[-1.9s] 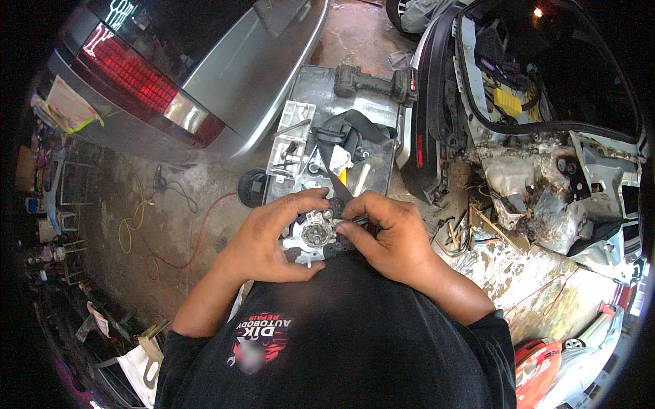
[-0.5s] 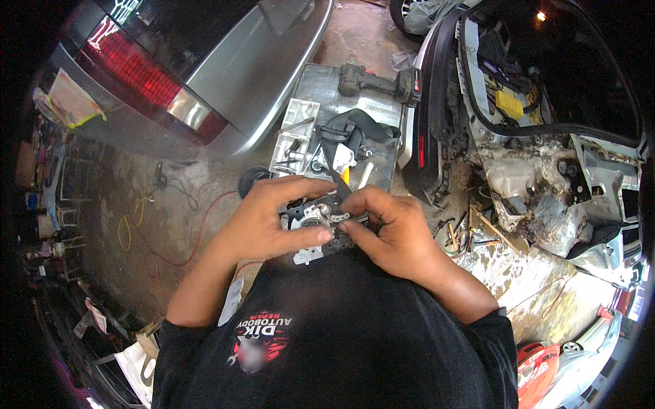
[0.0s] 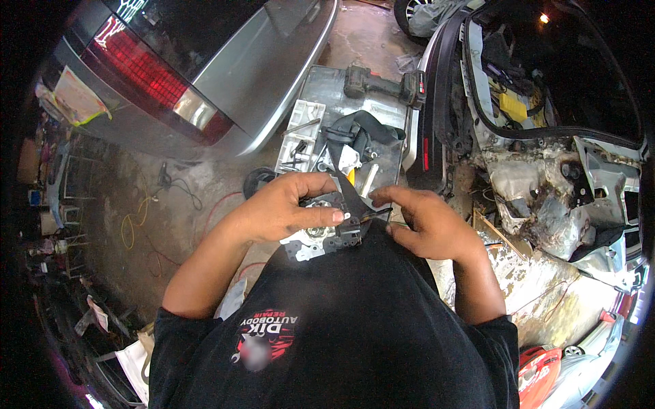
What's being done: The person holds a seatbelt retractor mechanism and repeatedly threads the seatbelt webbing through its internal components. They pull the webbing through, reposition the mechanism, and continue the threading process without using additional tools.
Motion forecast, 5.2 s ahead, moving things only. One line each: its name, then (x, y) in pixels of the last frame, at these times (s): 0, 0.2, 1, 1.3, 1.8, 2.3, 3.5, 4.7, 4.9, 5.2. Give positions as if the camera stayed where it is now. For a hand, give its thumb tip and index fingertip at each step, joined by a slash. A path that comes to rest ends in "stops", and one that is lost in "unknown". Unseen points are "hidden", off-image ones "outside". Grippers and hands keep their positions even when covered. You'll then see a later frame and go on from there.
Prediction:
metal seatbelt retractor mechanism: (321, 228) (321, 228) (279, 243) (277, 242) (285, 240) (290, 237) stops
black seatbelt webbing: (347, 141) (347, 141) (342, 155) (354, 148) (341, 154) (344, 153) (338, 140) stops
left hand: (344, 223)/(346, 205) (337, 222)/(338, 203) (287, 227)/(294, 211) (285, 226)/(293, 209) (295, 224)/(303, 210) (300, 220)/(307, 205) (290, 223)/(310, 201) (293, 273)/(295, 209) stops
right hand: (388, 228)/(377, 197) (376, 230)/(367, 205) (366, 182)/(359, 145) (374, 152)/(377, 138) (362, 207)/(359, 186) (361, 207)/(359, 168) (320, 239)/(317, 226) stops

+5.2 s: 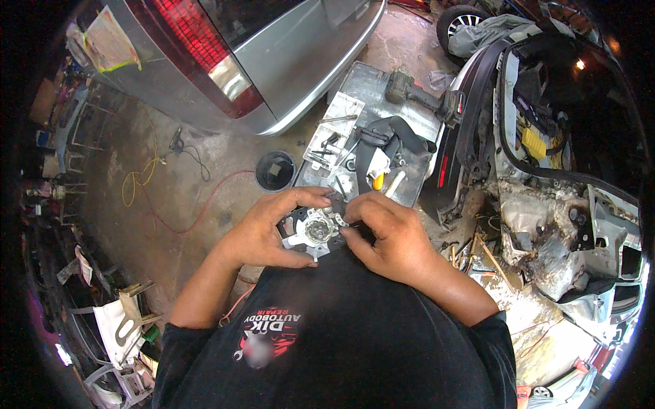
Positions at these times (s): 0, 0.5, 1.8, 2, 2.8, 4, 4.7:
left hand: (308, 264)/(326, 203) (307, 264)/(325, 190) (305, 265)/(320, 204) stops
right hand: (347, 232)/(353, 218) (371, 234)/(371, 180) (376, 221)/(367, 190) (372, 224)/(366, 191) (344, 236)/(353, 224) (343, 233)/(357, 220) (354, 226)/(359, 218)

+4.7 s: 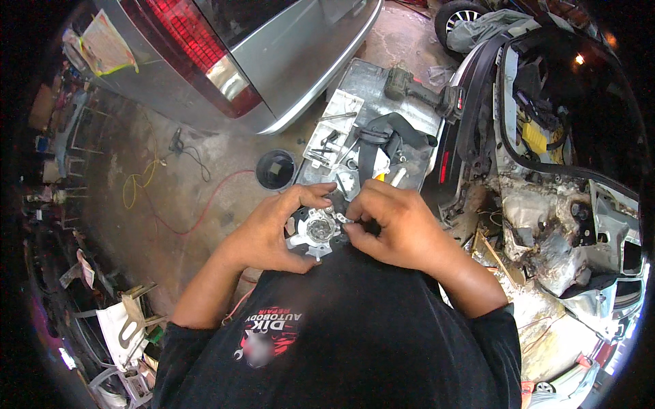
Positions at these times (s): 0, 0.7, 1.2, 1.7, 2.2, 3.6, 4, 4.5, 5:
left hand: (309, 262)/(323, 206) (313, 260)/(332, 202) (314, 260)/(332, 203) (316, 258)/(333, 200) (316, 255)/(332, 198) (318, 255)/(335, 199) (315, 258)/(333, 200) (316, 257)/(331, 196) (320, 255)/(334, 198)

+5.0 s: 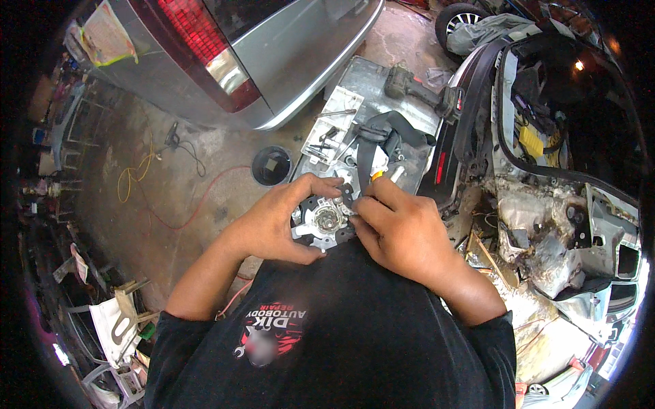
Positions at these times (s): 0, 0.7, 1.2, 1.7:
right hand: (359, 224)/(368, 216) (362, 227)/(364, 210) (360, 231)/(355, 213) (357, 228)/(358, 215)

